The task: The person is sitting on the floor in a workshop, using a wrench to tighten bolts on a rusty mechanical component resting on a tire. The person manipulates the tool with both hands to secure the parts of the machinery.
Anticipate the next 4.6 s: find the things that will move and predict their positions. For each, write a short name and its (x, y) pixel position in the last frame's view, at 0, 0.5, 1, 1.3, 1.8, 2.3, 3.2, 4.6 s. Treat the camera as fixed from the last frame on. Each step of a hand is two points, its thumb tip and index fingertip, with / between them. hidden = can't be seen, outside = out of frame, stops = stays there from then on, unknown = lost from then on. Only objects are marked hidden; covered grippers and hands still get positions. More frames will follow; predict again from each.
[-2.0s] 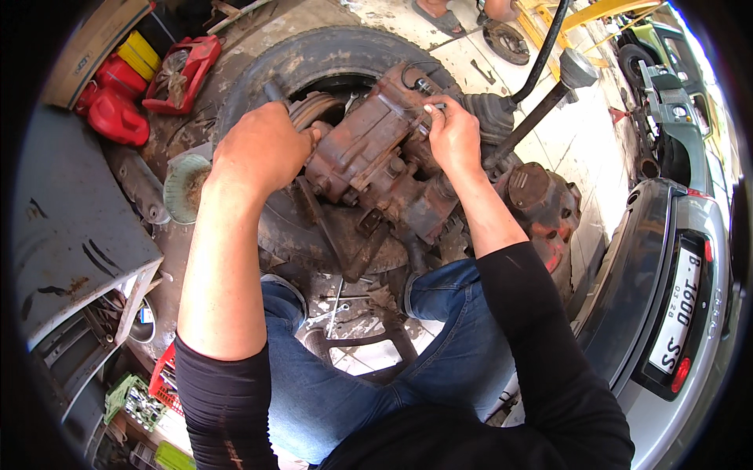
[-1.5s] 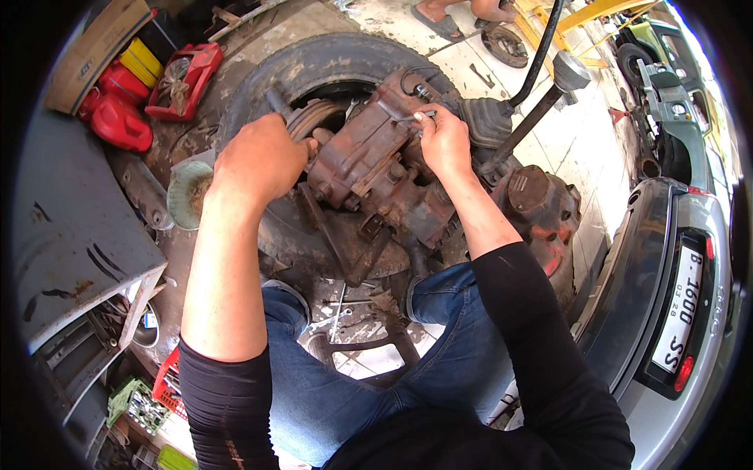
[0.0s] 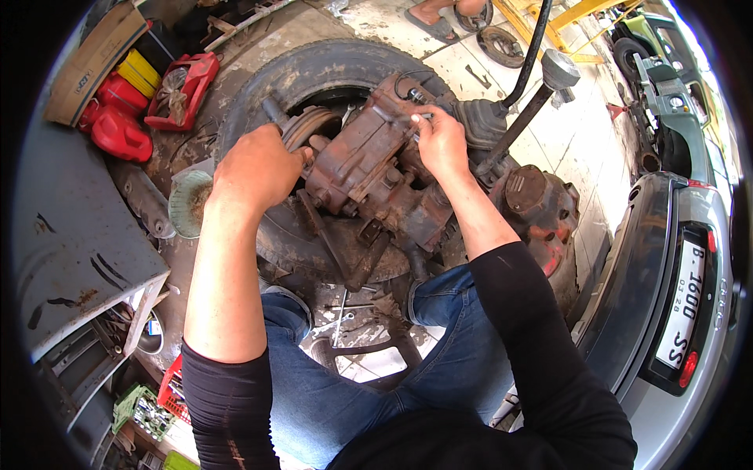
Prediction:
small silver wrench: (414, 120) (412, 120) (412, 117) (398, 119) (406, 111) (398, 123) (370, 159) (369, 161)
right hand: (416, 115)/(415, 115) (418, 114)/(417, 115) (418, 115)/(415, 112) (403, 118)/(398, 113) (409, 110)/(409, 109) (399, 113)/(399, 111) (379, 150)/(377, 145) (378, 153)/(371, 146)

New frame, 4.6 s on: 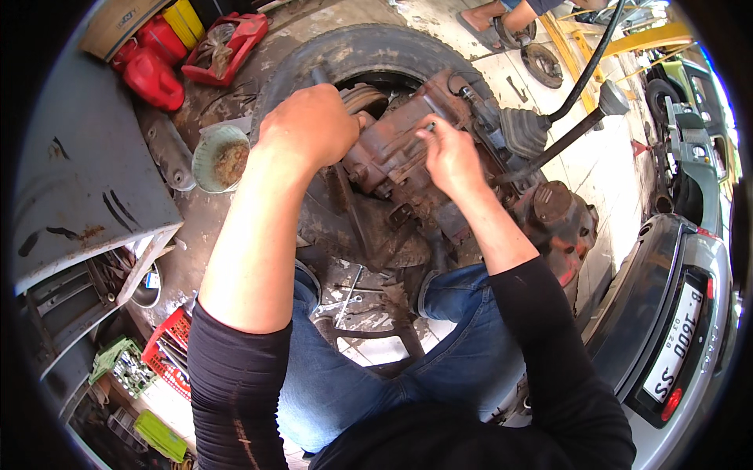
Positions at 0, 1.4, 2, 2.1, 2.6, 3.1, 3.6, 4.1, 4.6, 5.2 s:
small silver wrench: (416, 146) (425, 144) (457, 127) (452, 130) (429, 141) (423, 148) (422, 146) (427, 141) (415, 150) (409, 162)
right hand: (427, 139)/(421, 132) (430, 139)/(428, 137) (457, 121)/(456, 121) (455, 123)/(453, 121) (435, 129)/(433, 128) (430, 133)/(426, 136) (431, 136)/(428, 135) (431, 133)/(428, 133) (425, 149)/(416, 141) (420, 157)/(410, 150)

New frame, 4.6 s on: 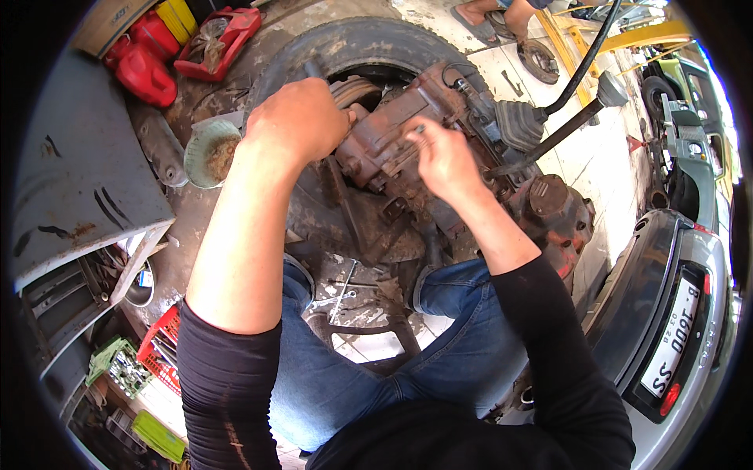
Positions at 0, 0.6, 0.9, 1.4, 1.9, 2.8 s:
small silver wrench: (411, 142) (404, 154) (412, 147) (415, 142) (427, 131) (403, 147)
right hand: (421, 141)/(411, 133) (415, 149)/(405, 142) (418, 142)/(411, 138) (420, 126)/(419, 128) (431, 117)/(430, 121) (414, 140)/(408, 136)

